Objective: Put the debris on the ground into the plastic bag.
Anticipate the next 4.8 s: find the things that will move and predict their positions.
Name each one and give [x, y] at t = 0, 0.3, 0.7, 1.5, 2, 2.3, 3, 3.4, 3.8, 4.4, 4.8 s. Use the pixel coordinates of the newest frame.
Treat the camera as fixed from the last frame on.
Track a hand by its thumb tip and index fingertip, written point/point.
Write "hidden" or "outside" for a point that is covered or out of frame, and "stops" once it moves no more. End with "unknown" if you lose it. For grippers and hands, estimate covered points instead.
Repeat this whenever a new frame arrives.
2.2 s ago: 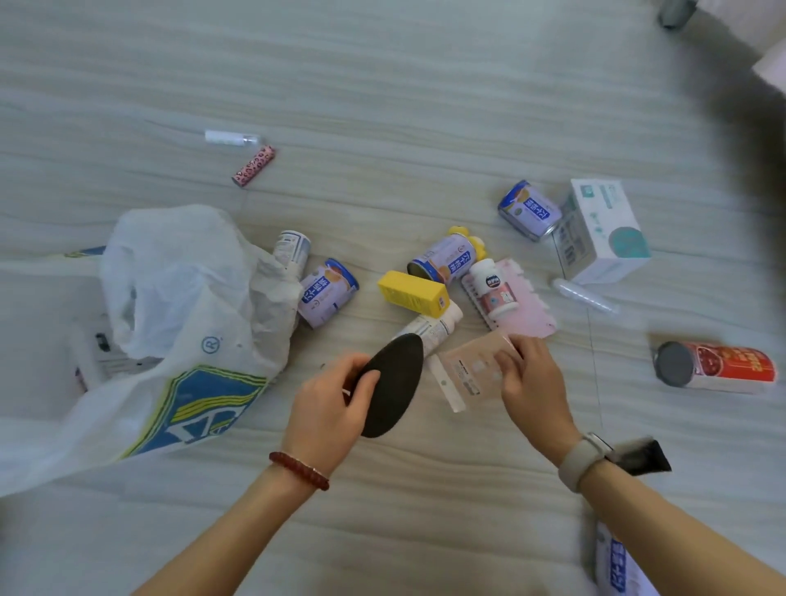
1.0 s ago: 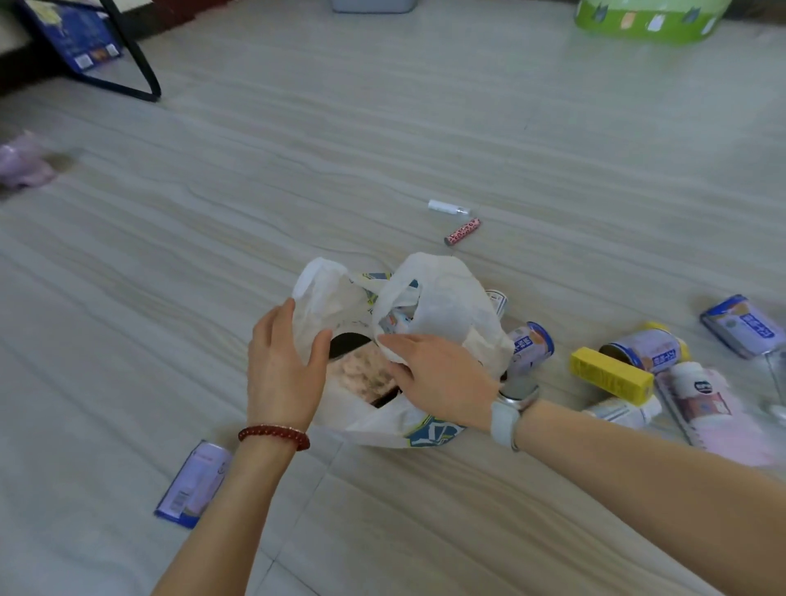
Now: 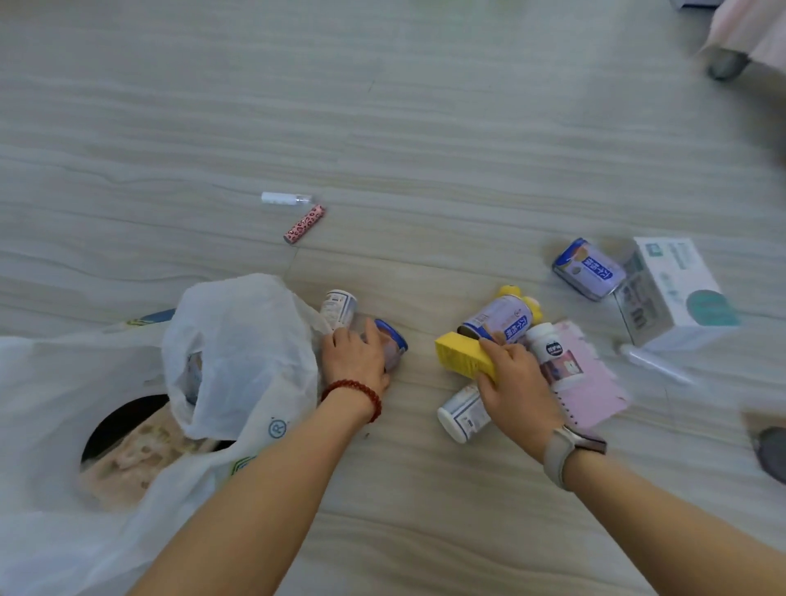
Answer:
white plastic bag with blue logo: [160, 412] [160, 412] [160, 412] [160, 412] [160, 412] [212, 426] [181, 407] stops
purple drink can: [383, 344] [397, 325] [128, 379] [175, 418] stops
yellow carton: [467, 356] [473, 320] [276, 325] [228, 373] [248, 353] [197, 358] [164, 372] [146, 380] stops
white pill bottle: [464, 413] [464, 413] [464, 413] [464, 413] [464, 413] [464, 413] [464, 413] [464, 413] [490, 401] [275, 385] [142, 354]
white bottle with pink label: [554, 356] [554, 356] [554, 356] [554, 356] [554, 356] [554, 356] [554, 356] [554, 356] [553, 353] [378, 333] [182, 381]
left hand: [383, 360]/[365, 314] [407, 342]/[376, 300] [154, 402]/[93, 342] [184, 441]/[131, 430] [112, 383]/[43, 336] [120, 383]/[86, 355] [92, 287]/[80, 273] [469, 390]/[453, 358] [488, 424]/[471, 385] [290, 421]/[250, 368] [142, 378]/[92, 348]
right hand: [477, 368]/[481, 331] [482, 334]/[494, 302] [300, 336]/[304, 288] [234, 396]/[249, 346] [250, 381]/[274, 341] [204, 368]/[193, 323] [301, 326]/[293, 293] [556, 361]/[573, 344] [544, 368]/[560, 363] [377, 347]/[388, 316] [188, 390]/[204, 332]

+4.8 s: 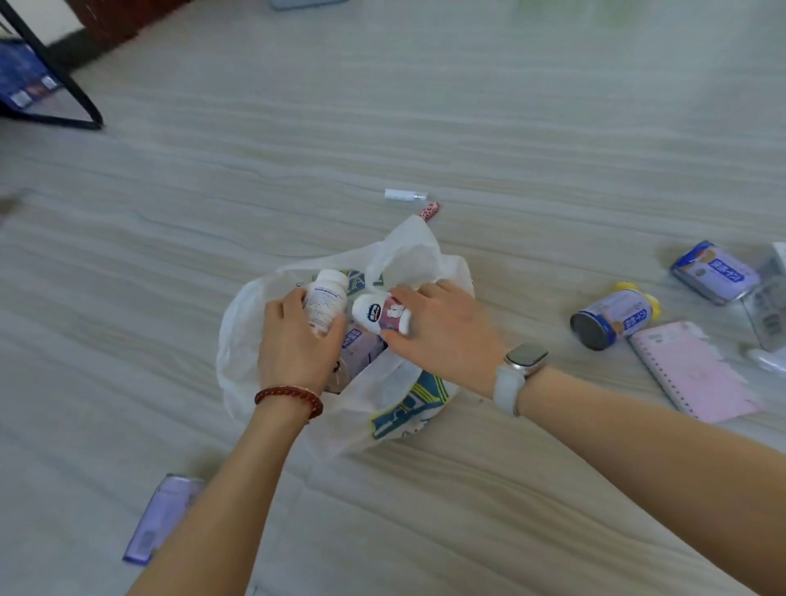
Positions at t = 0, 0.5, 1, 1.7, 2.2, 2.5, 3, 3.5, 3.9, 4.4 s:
white plastic bag with blue logo: [344, 344] [344, 344] [344, 344] [344, 344] [344, 344] [344, 344] [344, 344] [344, 344] [329, 352] [339, 357]
white pill bottle: [324, 302] [336, 286] stops
white bottle with pink label: [382, 315] [391, 336] [416, 332] hidden hidden hidden hidden hidden hidden hidden
purple drink can: [612, 318] [612, 318] [612, 318] [620, 311] [581, 320] [430, 310] [317, 327] [320, 345] stops
pink spiral notebook: [694, 371] [694, 371] [694, 371] [680, 363] [654, 355] [541, 302] [443, 288] [363, 300] [301, 322] [280, 331]
left hand: [342, 314]/[306, 289] [354, 337]/[348, 324] [520, 314]/[517, 295] [633, 334]/[598, 292] [597, 347]/[577, 305] [458, 335]/[425, 285] [338, 331]/[299, 301] [266, 325]/[211, 327] [181, 294]/[195, 306] [196, 293]/[208, 298]
right hand: [385, 322]/[391, 283] [401, 362]/[392, 342] [604, 339]/[598, 319] [674, 406]/[699, 381] [694, 349]/[687, 342] [611, 291]/[584, 278] [497, 273]/[473, 259] [397, 269]/[377, 267] [292, 283]/[297, 308] [374, 318]/[376, 296]

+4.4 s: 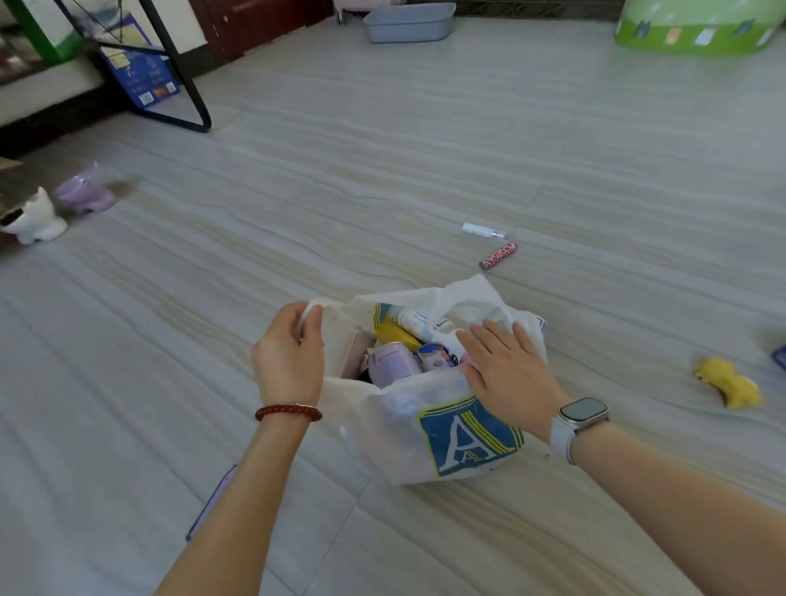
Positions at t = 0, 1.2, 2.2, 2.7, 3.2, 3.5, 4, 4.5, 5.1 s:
white plastic bag with blue logo: [424, 387] [433, 379] [433, 379] [433, 379] [433, 379] [423, 368] [441, 363] [435, 376] [450, 389]
purple drink can: outside outside [784, 425] [373, 315] [354, 336] [383, 317] [460, 294] [484, 329] [484, 329]
brown striped roll: hidden outside outside [460, 363] [445, 333] stops
left hand: [310, 304]/[317, 310] outside [780, 486]/outside [406, 353]/[363, 285] [383, 368]/[349, 304] [412, 351]/[378, 291] [466, 313]/[452, 300] [370, 288]/[338, 262] [348, 312]/[356, 339]
right hand: [464, 355]/[462, 331] outside outside [447, 375]/[443, 321] [446, 323]/[443, 296] [504, 262]/[504, 277] [581, 253]/[575, 267] [538, 303]/[542, 292] [591, 314]/[592, 274]

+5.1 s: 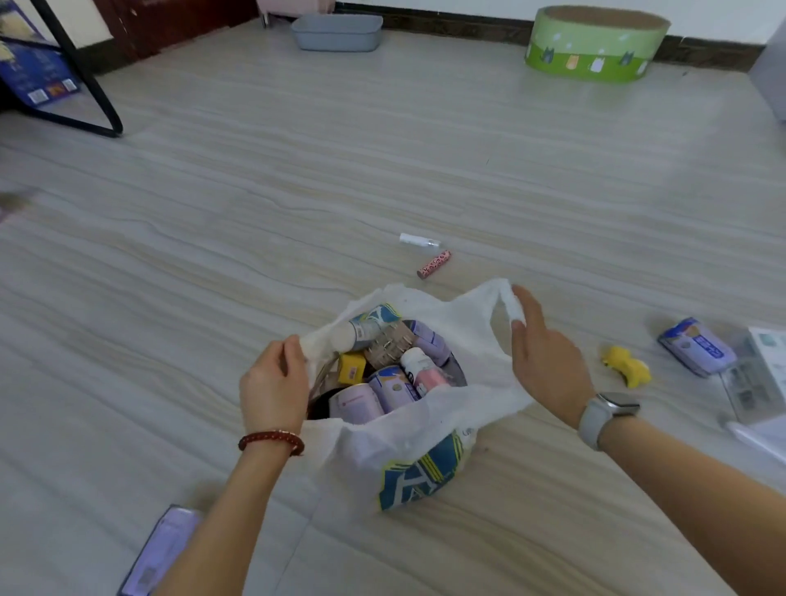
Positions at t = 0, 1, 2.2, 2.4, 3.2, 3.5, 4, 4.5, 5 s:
white plastic bag with blue logo: [393, 399] [370, 384] stops
yellow toy figure: [626, 365] [626, 365] [668, 399] [601, 369] [371, 364] [352, 388] stops
translucent white tube: [755, 440] [755, 440] [661, 403] [607, 362] hidden hidden hidden hidden hidden
black squeeze tube: outside outside outside outside outside outside outside outside [710, 435]
red food can: outside outside outside outside outside outside outside outside [744, 443]
left hand: [287, 333]/[297, 359] [561, 301]/[544, 261] [681, 410]/[668, 369] [615, 387]/[593, 343] [384, 368]/[356, 323] [474, 356]/[454, 311] [769, 489]/[758, 456] outside [674, 447]/[658, 425]
right hand: [512, 319]/[511, 282] [623, 356]/[604, 332] [669, 403]/[664, 387] [613, 386]/[618, 341] [446, 409]/[423, 381] [535, 400]/[504, 371] outside outside [719, 433]/[745, 401]

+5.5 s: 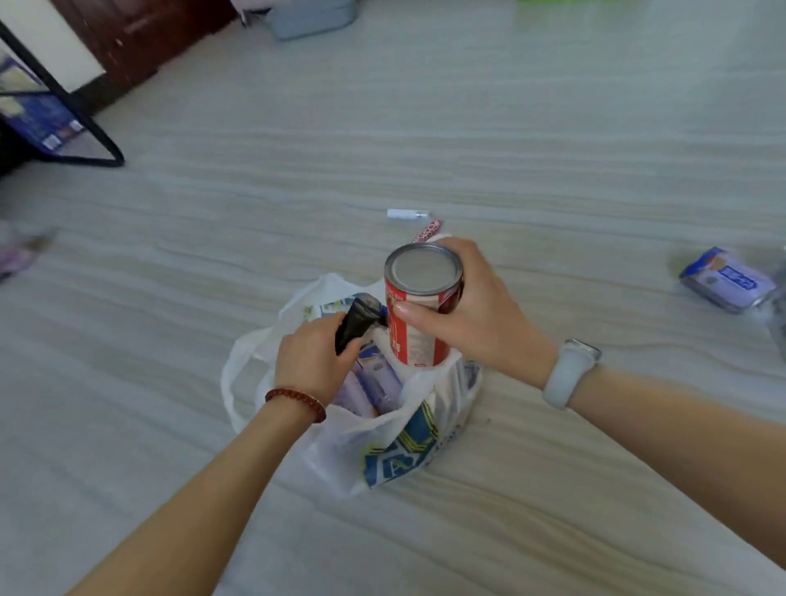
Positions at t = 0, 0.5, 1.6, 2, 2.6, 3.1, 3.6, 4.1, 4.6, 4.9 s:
white plastic bag with blue logo: [362, 393] [376, 383] [370, 390] [368, 376] [394, 415] [396, 393] stops
black squeeze tube: [357, 321] [342, 361] [342, 361] [342, 361] [342, 361] [342, 361] [342, 361] hidden hidden hidden
red food can: [421, 304] [324, 308] [421, 350] stops
purple drink can: hidden [203, 546] [203, 546] [203, 546] [203, 546] [203, 546] [190, 532] [140, 277] [364, 210] [359, 247]
left hand: [357, 333]/[350, 327] [260, 334]/[265, 358] [222, 319]/[235, 331] [160, 284]/[195, 310] [238, 344]/[249, 371] [148, 324]/[161, 304] [216, 523]/[172, 500] [193, 280]/[101, 240] [387, 227]/[340, 172] [378, 263]/[335, 211]
right hand: [388, 308]/[419, 248] [319, 320]/[345, 267] [428, 293]/[438, 296] [447, 198]/[444, 213] [485, 339]/[474, 335] [270, 383]/[251, 363] [280, 544]/[250, 525] [294, 351]/[260, 337] [475, 252]/[474, 236] [455, 299]/[470, 323]

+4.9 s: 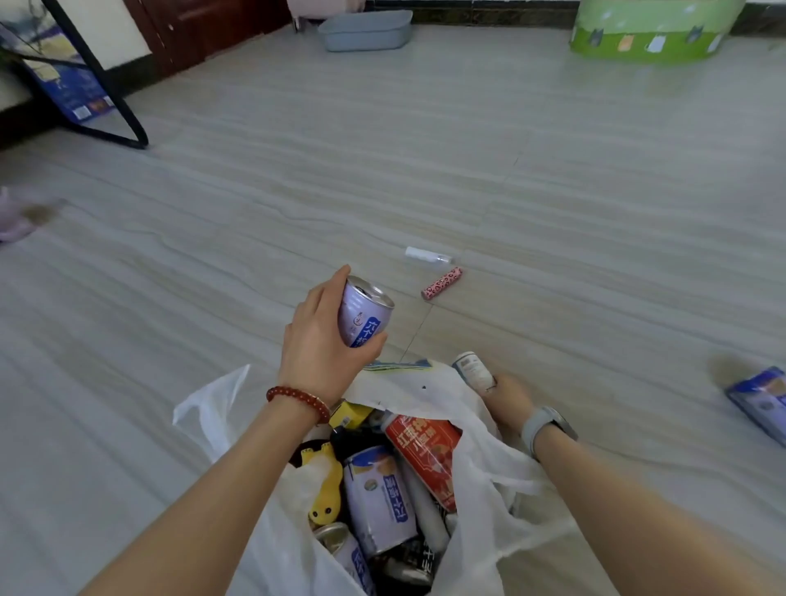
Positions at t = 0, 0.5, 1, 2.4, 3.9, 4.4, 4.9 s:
purple drink can: [365, 312] [354, 337] [343, 433] hidden [344, 442] [344, 442] hidden
white bottle with blue label: [475, 374] [475, 338] [391, 468] hidden [410, 533] [410, 533] hidden
purple drink can: [761, 401] [761, 401] [761, 401] [761, 401] [391, 378] [374, 490] [311, 489]
white and teal box: hidden hidden outside outside [551, 258] [400, 340] [407, 447]
left hand: [383, 331]/[344, 262] [385, 356]/[336, 266] [367, 443]/[325, 387] outside [433, 465]/[395, 319] [394, 515]/[352, 476] [325, 493]/[237, 385]
right hand: [464, 370]/[477, 402] [478, 340]/[476, 319] [392, 531]/[420, 487] outside [640, 333]/[655, 265] [453, 402]/[437, 349] [433, 534]/[430, 447]

